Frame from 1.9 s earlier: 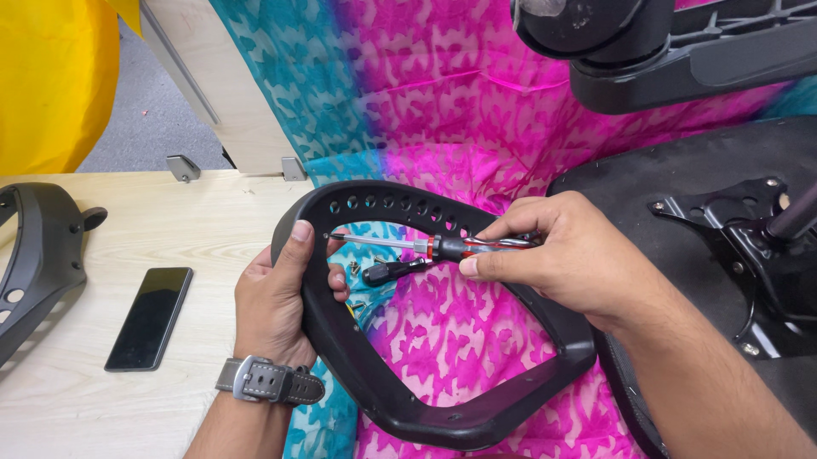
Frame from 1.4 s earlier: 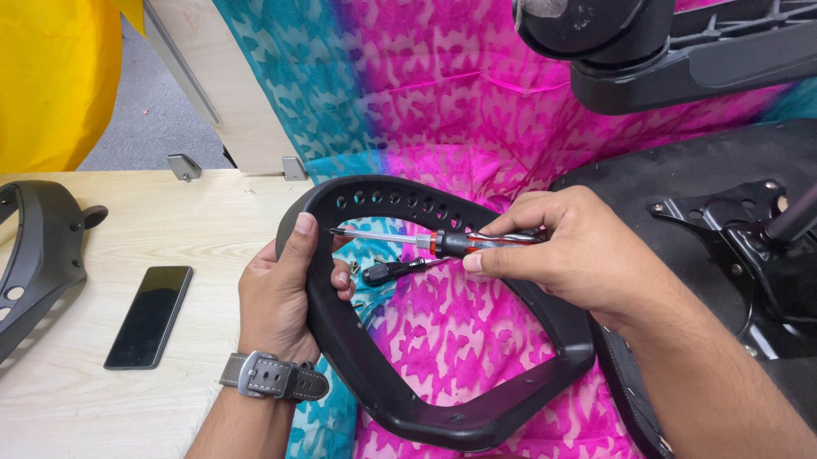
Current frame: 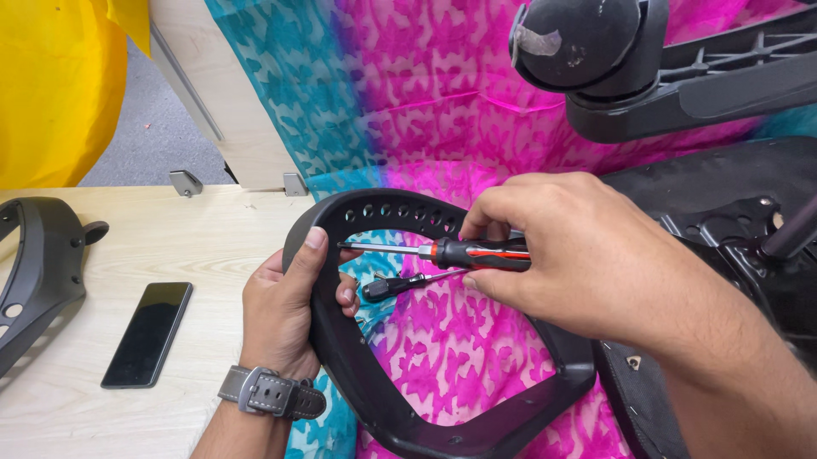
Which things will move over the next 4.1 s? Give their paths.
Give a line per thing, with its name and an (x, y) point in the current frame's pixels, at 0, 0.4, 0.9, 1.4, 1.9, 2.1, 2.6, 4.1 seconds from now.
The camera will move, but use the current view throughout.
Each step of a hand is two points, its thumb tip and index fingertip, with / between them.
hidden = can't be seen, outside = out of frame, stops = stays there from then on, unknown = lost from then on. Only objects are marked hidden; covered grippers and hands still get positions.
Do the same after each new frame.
black plastic chair armrest with holes: (406, 204) (403, 203) (405, 204) (409, 202) (411, 197) (411, 197) (414, 195) (414, 190)
red and black handled screwdriver: (452, 252) (452, 255) (453, 262) (465, 240) (463, 216) (471, 229) (481, 241) (475, 234)
left hand: (316, 227)/(344, 248) (317, 228)/(342, 250) (321, 227)/(341, 246) (330, 228)/(348, 244) (335, 223)/(354, 237) (333, 222)/(351, 235) (336, 221)/(355, 241) (343, 206)/(357, 226)
right hand: (444, 270)/(459, 229) (452, 270)/(479, 238) (440, 291)/(465, 245) (464, 244)/(505, 250) (473, 224)/(484, 192) (471, 250)/(493, 209) (474, 269)/(493, 228) (469, 251)/(498, 232)

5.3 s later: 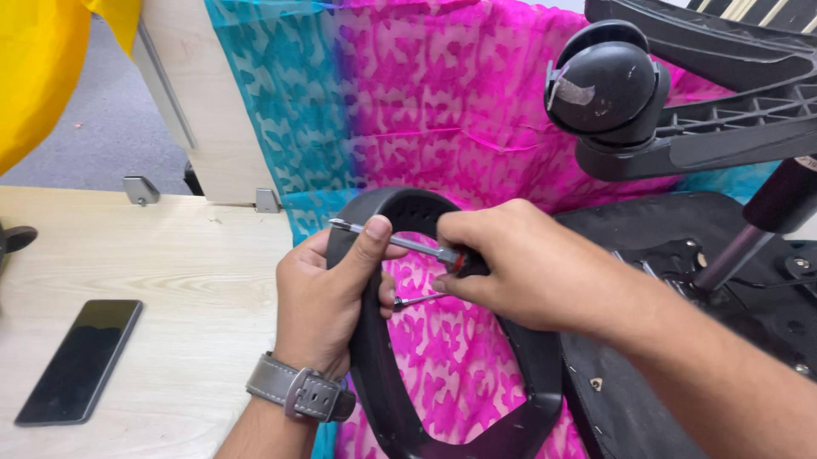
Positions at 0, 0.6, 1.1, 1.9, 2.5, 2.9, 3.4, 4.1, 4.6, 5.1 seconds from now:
black plastic chair armrest with holes: (421, 204) (452, 213) (474, 218) (467, 211) (442, 214) (424, 228) (422, 238) (420, 228) (431, 209) (432, 207)
red and black handled screwdriver: (465, 260) (469, 251) (483, 260) (478, 249) (509, 333) (543, 280) (513, 295) (534, 255) (526, 243) (523, 243)
left hand: (381, 218)/(391, 244) (407, 233)/(412, 251) (431, 236)/(433, 253) (432, 226)/(430, 249) (381, 213)/(388, 235) (350, 219)/(358, 237) (346, 243)/(355, 254) (351, 282)/(361, 248) (377, 252)/(385, 236) (377, 250)/(385, 234)
right hand: (439, 281)/(457, 257) (425, 249)/(424, 258) (441, 251)/(450, 270) (441, 253)/(446, 269) (479, 297)/(464, 294) (577, 352)/(506, 286) (470, 301)/(469, 303) (511, 244)/(505, 235) (493, 232)/(485, 221) (490, 231)/(482, 221)

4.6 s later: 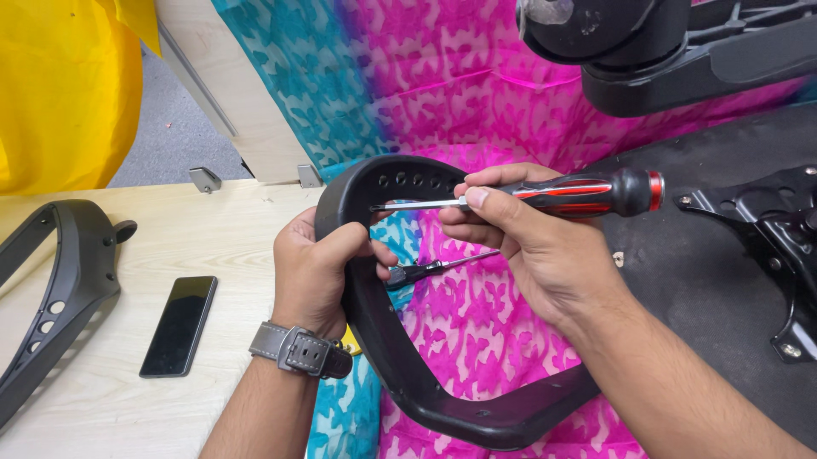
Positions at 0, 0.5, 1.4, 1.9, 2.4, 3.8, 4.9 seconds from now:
black plastic chair armrest with holes: (419, 175) (419, 173) (413, 178) (402, 184) (403, 185) (397, 189) (376, 285)
red and black handled screwdriver: (523, 199) (518, 200) (507, 177) (491, 197) (493, 194) (483, 187) (486, 295)
left hand: (363, 231)/(374, 212) (362, 229)/(374, 210) (358, 236)/(370, 216) (349, 237)/(361, 223) (354, 238)/(368, 222) (347, 244)/(361, 226) (302, 345)/(304, 330)
right hand: (481, 192)/(473, 180) (474, 192)/(468, 181) (462, 184)/(475, 167) (426, 198)/(453, 182) (420, 184)/(450, 187) (440, 194)/(448, 169) (480, 265)/(484, 276)

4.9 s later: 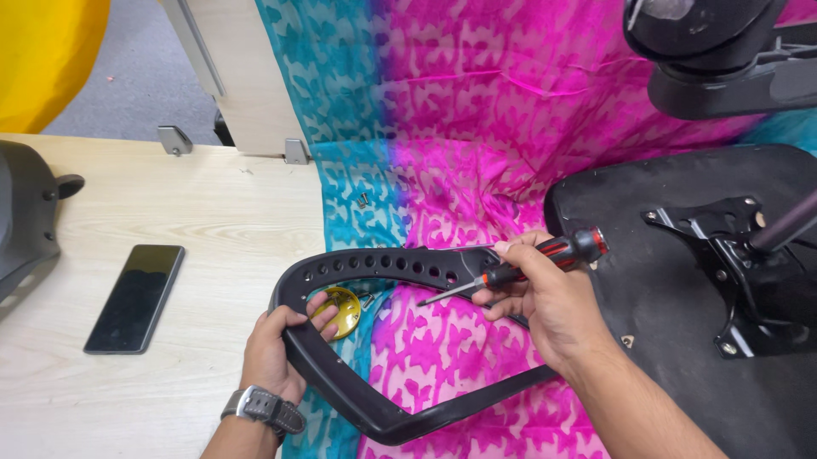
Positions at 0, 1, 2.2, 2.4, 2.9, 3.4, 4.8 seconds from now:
black plastic chair armrest with holes: (380, 263) (399, 263) (421, 262) (407, 268) (407, 268) (407, 268) (392, 269)
red and black handled screwdriver: (508, 273) (559, 302) (473, 309) (443, 311) (399, 332) (414, 315) (363, 303)
yellow lid holding screws: (337, 312) (337, 312) (337, 312) (337, 312) (297, 283) (274, 268) (280, 263)
left hand: (298, 318)/(296, 304) (295, 307)/(311, 301) (326, 293)/(325, 297) (319, 265)/(316, 277) (309, 275)/(307, 278) (270, 263)/(268, 263) (315, 332)/(319, 289)
right hand: (506, 244)/(507, 255) (559, 270)/(559, 285) (477, 276)/(479, 292) (450, 281)/(454, 298) (411, 302)/(415, 315) (421, 287)/(425, 304) (372, 296)/(393, 283)

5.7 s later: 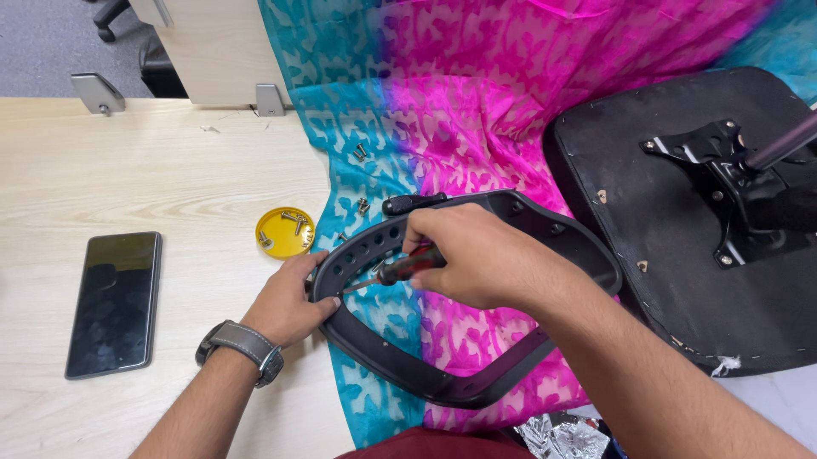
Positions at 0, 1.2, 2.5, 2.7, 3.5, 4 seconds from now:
red and black handled screwdriver: (403, 269) (409, 279) (401, 282) (396, 286) (382, 247) (365, 242)
left hand: (338, 303)/(324, 255) (351, 306)/(346, 257) (361, 300)/(343, 299) (363, 309)/(360, 288) (374, 279)/(373, 242) (380, 280)/(362, 243)
right hand: (404, 272)/(412, 248) (424, 302)/(431, 275) (411, 299)/(405, 272) (424, 294)/(417, 277) (378, 209)/(423, 231) (342, 253)/(355, 234)

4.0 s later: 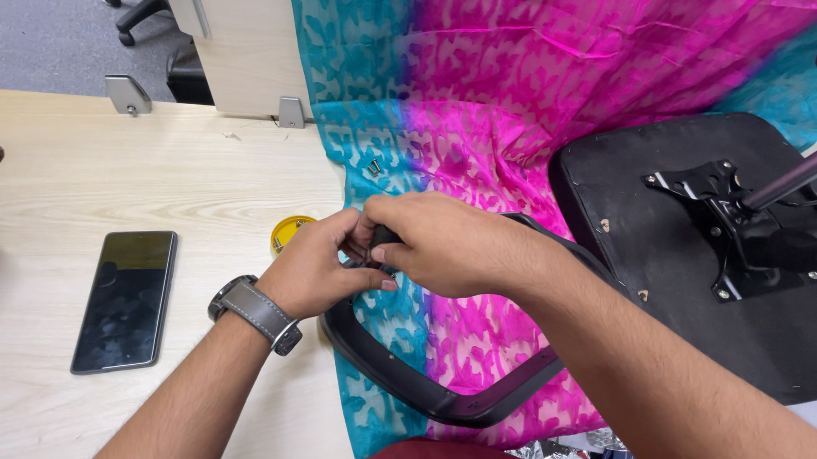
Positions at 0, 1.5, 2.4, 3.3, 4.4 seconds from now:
black plastic chair armrest with holes: (396, 377) (413, 231) (412, 234) (408, 236) (408, 249)
red and black handled screwdriver: (380, 245) (463, 295) (445, 310) (440, 316) (435, 295)
left hand: (390, 283)/(374, 246) (369, 327)/(360, 262) (373, 354)/(358, 270) (356, 335)/(352, 274) (433, 312)/(432, 281)
right hand: (362, 253)/(373, 235) (485, 275)/(486, 276) (448, 290)/(469, 297) (450, 325)/(420, 296) (446, 274)/(465, 262)

